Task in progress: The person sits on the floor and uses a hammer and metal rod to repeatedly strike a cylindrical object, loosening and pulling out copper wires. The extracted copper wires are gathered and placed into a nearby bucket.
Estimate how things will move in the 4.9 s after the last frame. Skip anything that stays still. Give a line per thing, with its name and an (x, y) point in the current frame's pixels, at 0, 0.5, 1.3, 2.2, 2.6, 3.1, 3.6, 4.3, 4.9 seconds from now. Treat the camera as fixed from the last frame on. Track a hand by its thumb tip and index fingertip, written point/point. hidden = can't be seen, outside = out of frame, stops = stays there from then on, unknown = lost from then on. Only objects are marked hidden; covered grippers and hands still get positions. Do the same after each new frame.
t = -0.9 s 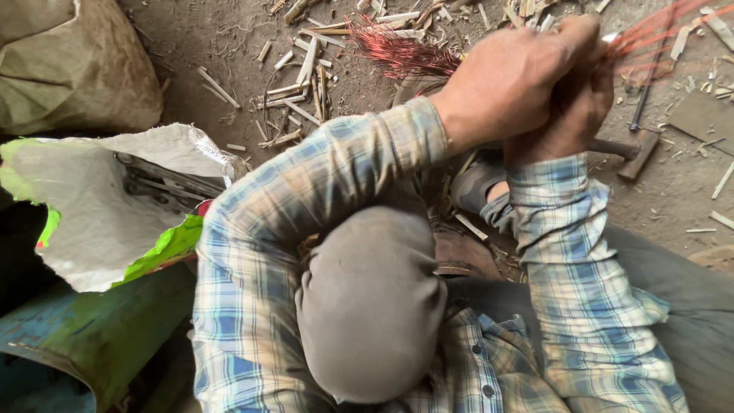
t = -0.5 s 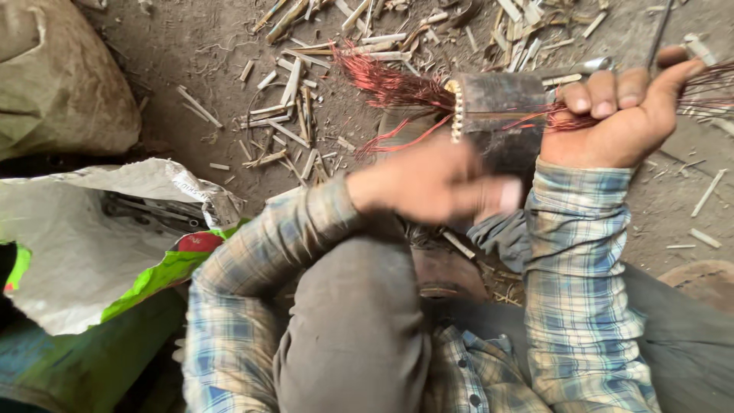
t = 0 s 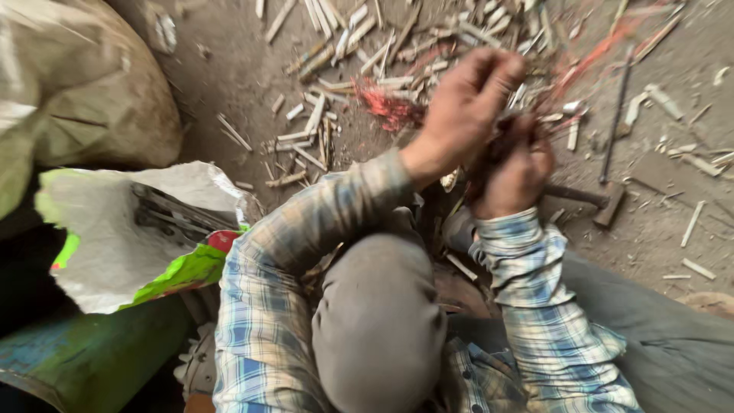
bundle of copper wire: (545, 101) (578, 151) (640, 244) (590, 243) (556, 178) (523, 115) (521, 111) (519, 119) (524, 115)
left hand: (516, 68)/(517, 58) outside unknown
right hand: (530, 116)/(510, 117) (684, 166)/(637, 187) (645, 243)/(645, 198) (578, 232)/(594, 192) (607, 159)/(603, 151) (523, 111)/(522, 108) (520, 115)/(519, 112) (518, 117)/(521, 105) (519, 108)/(526, 99)

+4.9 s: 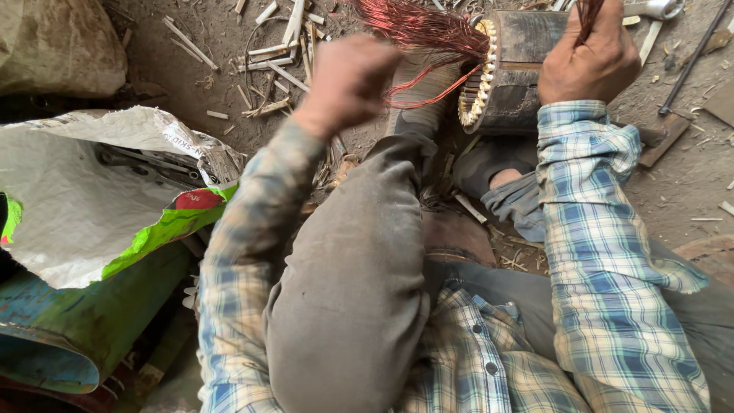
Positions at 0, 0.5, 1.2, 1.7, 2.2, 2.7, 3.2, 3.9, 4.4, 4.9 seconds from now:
bundle of copper wire: (588, 18) outside outside outside outside (705, 398) (670, 248) outside outside outside
left hand: (383, 62)/(396, 61) outside outside outside outside outside (661, 250)/(638, 233) outside outside outside
right hand: (584, 8)/outside (602, 10)/outside outside outside outside/(703, 163) outside/(644, 410) (652, 252)/(700, 214) outside outside outside

